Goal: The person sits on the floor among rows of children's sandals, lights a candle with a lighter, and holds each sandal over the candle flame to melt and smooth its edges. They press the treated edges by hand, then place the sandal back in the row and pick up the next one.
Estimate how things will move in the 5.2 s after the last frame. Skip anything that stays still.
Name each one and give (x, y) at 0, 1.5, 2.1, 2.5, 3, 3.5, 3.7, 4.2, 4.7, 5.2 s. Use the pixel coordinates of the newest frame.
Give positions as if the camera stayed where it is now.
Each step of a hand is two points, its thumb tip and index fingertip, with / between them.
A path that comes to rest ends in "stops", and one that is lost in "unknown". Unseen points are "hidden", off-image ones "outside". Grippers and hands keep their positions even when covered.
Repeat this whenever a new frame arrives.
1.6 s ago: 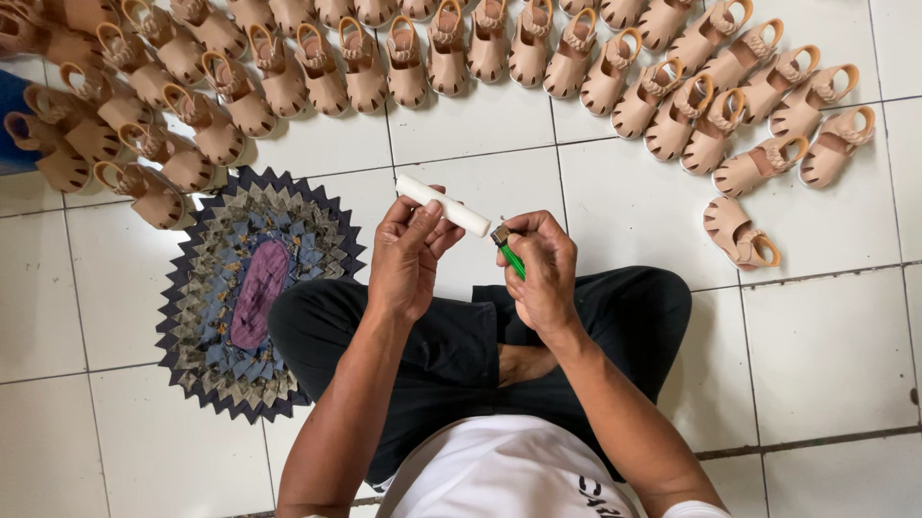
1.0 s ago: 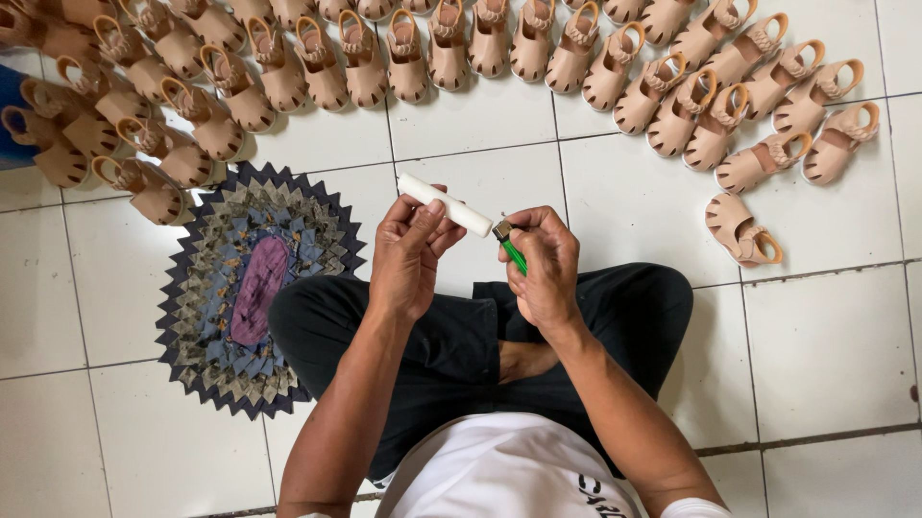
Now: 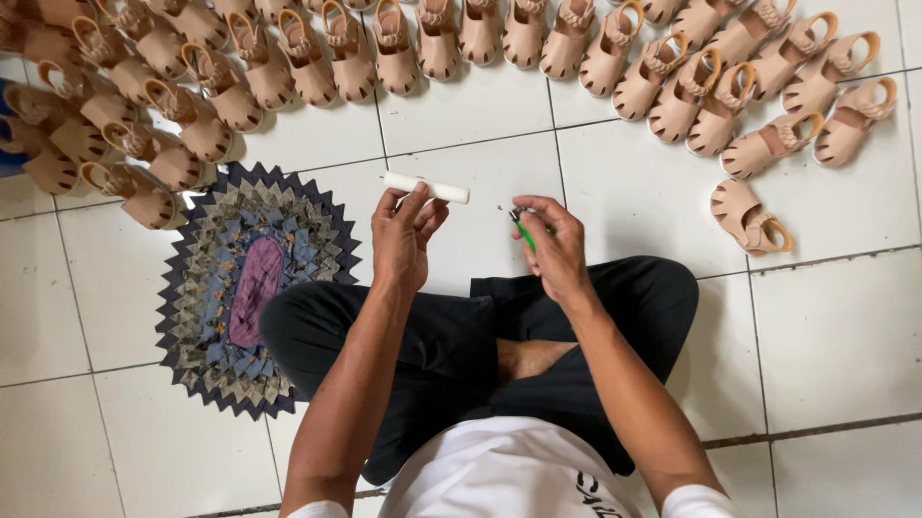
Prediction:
white candle: (426, 189) (417, 166) (423, 132) (443, 129) (444, 128) (443, 125) stops
green lighter: (523, 230) (474, 196) (506, 206) (524, 226) (527, 224) (527, 216) (517, 204) (486, 159) (478, 151) (475, 150)
left hand: (418, 189)/(419, 188) (418, 184)/(419, 185) (438, 152)/(425, 145) (456, 152)/(447, 134) (458, 150)/(451, 138) (461, 152)/(449, 133) (465, 154)/(445, 125) (452, 170)/(436, 138) (422, 215)/(414, 202) (424, 217)/(417, 204)
right hand: (524, 217)/(513, 205) (476, 186)/(473, 185) (509, 194)/(507, 188) (526, 212)/(524, 209) (527, 209)/(528, 202) (526, 206)/(526, 194) (517, 194)/(513, 185) (489, 151)/(483, 143) (487, 142)/(483, 139) (483, 142)/(479, 138)

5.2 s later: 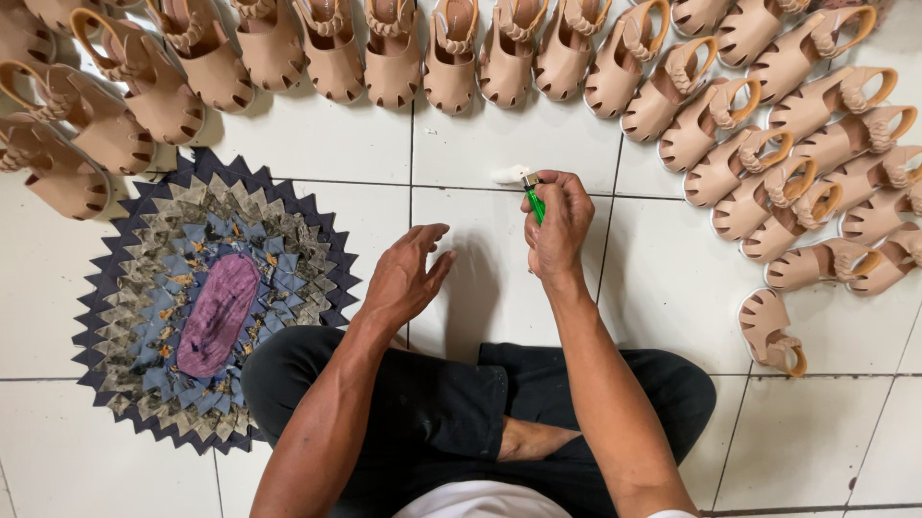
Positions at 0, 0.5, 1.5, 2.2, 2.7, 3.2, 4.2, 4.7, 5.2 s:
green lighter: (534, 200) (533, 201) (543, 205) (596, 240) stops
tan child's sandal with white sole: (886, 262) (886, 262) (886, 262) (886, 262) (886, 262) (886, 262) (886, 262) (902, 253) (859, 291)
oval fabric mat with spiky edge: (217, 315) (217, 315) (217, 315) (217, 315) (202, 335) (117, 433) stops
left hand: (453, 253)/(444, 231) (453, 250)/(444, 229) (453, 247)/(446, 228) (297, 228)/(283, 199) (239, 328)/(209, 324) (230, 333)/(212, 326) (235, 284)/(242, 274) unknown
right hand: (542, 187)/(538, 179) (541, 188)/(536, 180) (550, 190)/(544, 181) (641, 270)/(654, 251) (669, 329)/(672, 313) (644, 401)/(679, 379) (776, 330)/(805, 319) (820, 260)/(880, 233) (771, 292)/(818, 291)

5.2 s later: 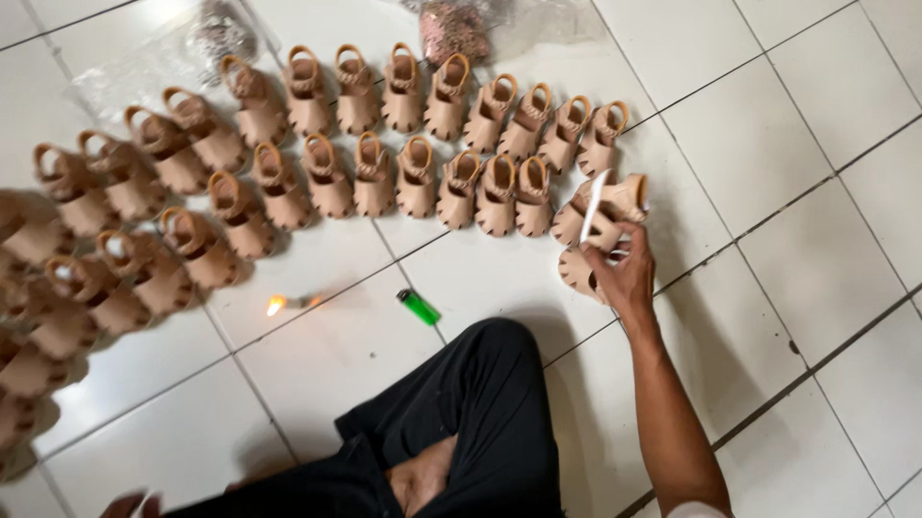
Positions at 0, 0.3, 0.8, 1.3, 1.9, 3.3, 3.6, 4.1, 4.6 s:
tan child's sandal with white sole: (615, 213) (441, 344) (361, 425) (362, 317) (338, 296) (313, 301) (309, 310) (306, 300) (319, 303)
left hand: (128, 478)/(116, 468) (337, 394)/(346, 359) (331, 374)/(358, 367) (235, 295)/(248, 258) (262, 285)/(284, 246) (277, 285)/(298, 247) stops
right hand: (585, 247)/(616, 224) (450, 383)/(462, 340) (413, 402)/(384, 400) (397, 306)/(396, 265) (377, 293)/(385, 249) (349, 309)/(364, 258) (344, 322)/(363, 269) (340, 312)/(359, 260) (354, 312)/(375, 257)

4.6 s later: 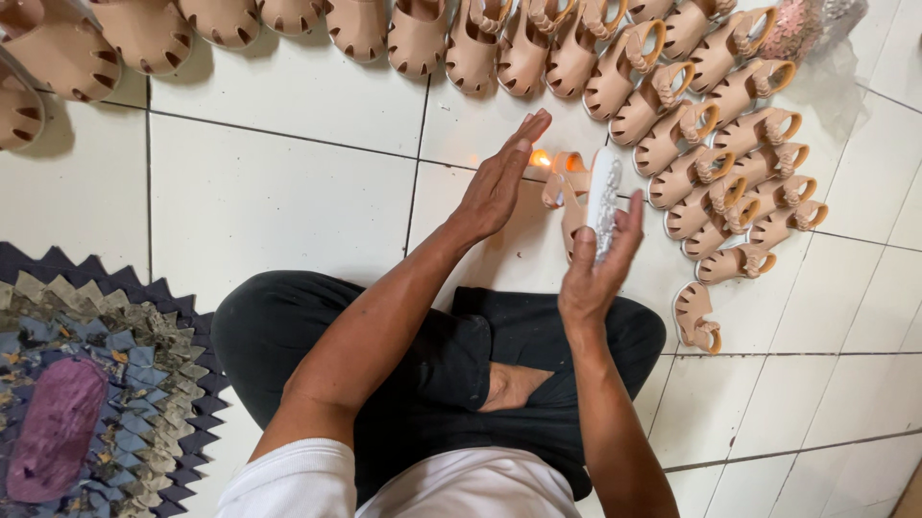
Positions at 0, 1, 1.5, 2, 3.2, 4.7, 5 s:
tan child's sandal with white sole: (583, 201) (579, 168) (584, 167) (545, 275) (555, 377) (545, 331) (544, 332)
left hand: (522, 142)/(545, 119) (516, 132)/(539, 109) (515, 128)/(535, 102) (557, 309)/(547, 248) (547, 422)/(549, 330) (552, 391)/(551, 314) (557, 396)/(550, 321)
right hand: (586, 227)/(638, 195) (571, 202)/(615, 169) (572, 201)/(620, 164) (576, 327)/(638, 277) (590, 381)/(592, 348) (547, 307)/(546, 296) (531, 328)/(540, 291)

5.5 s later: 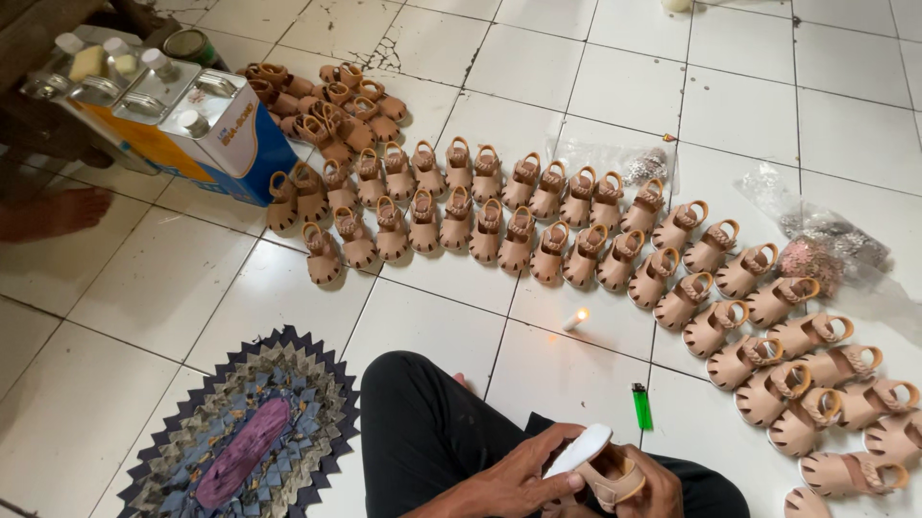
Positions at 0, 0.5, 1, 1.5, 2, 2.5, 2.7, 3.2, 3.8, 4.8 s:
tan child's sandal with white sole: (595, 465) (578, 446) (573, 438) (575, 442) (532, 417) (541, 411) (542, 406) (562, 271) hidden hidden
tan child's sandal with white sole: (808, 505) (808, 505) (808, 505) (808, 505) (808, 505) (808, 505) (808, 505) (808, 505) (808, 505) outside
left hand: (583, 472)/(592, 435) (570, 455)/(578, 410) (571, 432)/(580, 402) (567, 430)/(578, 404) (515, 377)/(566, 393) (512, 375)/(556, 383) (507, 379)/(542, 384) (463, 364)/(511, 377) (467, 375)/(501, 390) (632, 453)/(643, 460)
right hand: (615, 473)/(613, 449) (594, 449)/(596, 435) (591, 448)/(592, 430) (596, 436)/(590, 426) (575, 446)/(580, 415) (570, 445)/(578, 410) (558, 444)/(568, 407) (594, 303)/(594, 272) (706, 488)/(699, 475) outside

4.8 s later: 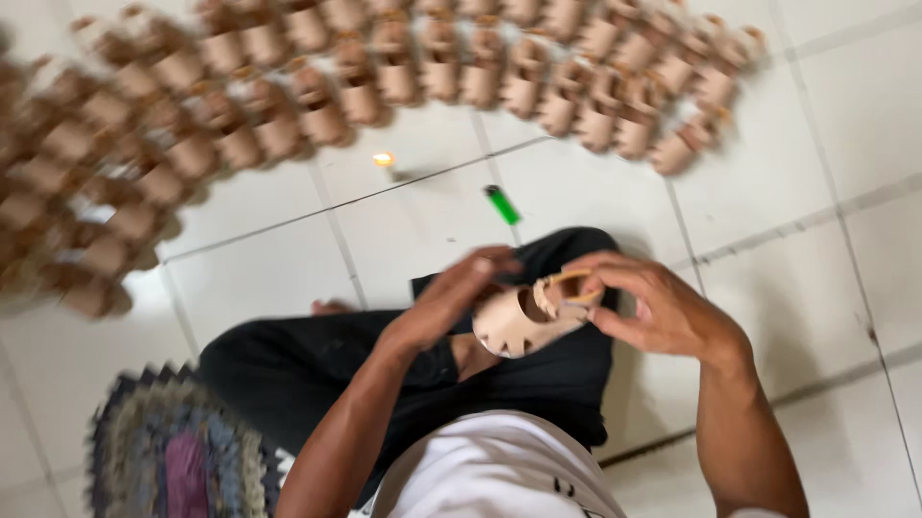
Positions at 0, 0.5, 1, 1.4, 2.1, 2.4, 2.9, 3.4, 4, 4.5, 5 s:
tan child's sandal with white sole: (533, 314) (460, 258) (537, 68) (463, 161) (455, 178) (448, 179) (441, 183) (436, 174) (439, 170) (442, 182) (447, 179)
left hand: (485, 265)/(508, 255) (430, 256)/(445, 230) (361, 200)/(388, 185) (334, 157)/(354, 133) (367, 155)/(391, 133) (370, 156)/(396, 132) (381, 156)/(406, 131) (380, 156)/(407, 128) (378, 153)/(405, 124) stops
right hand: (596, 312)/(590, 298) (480, 274)/(463, 246) (597, 92)/(559, 58) (495, 142)/(482, 125) (477, 181)/(486, 153) (465, 189)/(482, 155) (455, 197)/(476, 159) (446, 195)/(475, 157) (450, 191)/(475, 149) (447, 214)/(482, 169) (448, 211)/(484, 167)

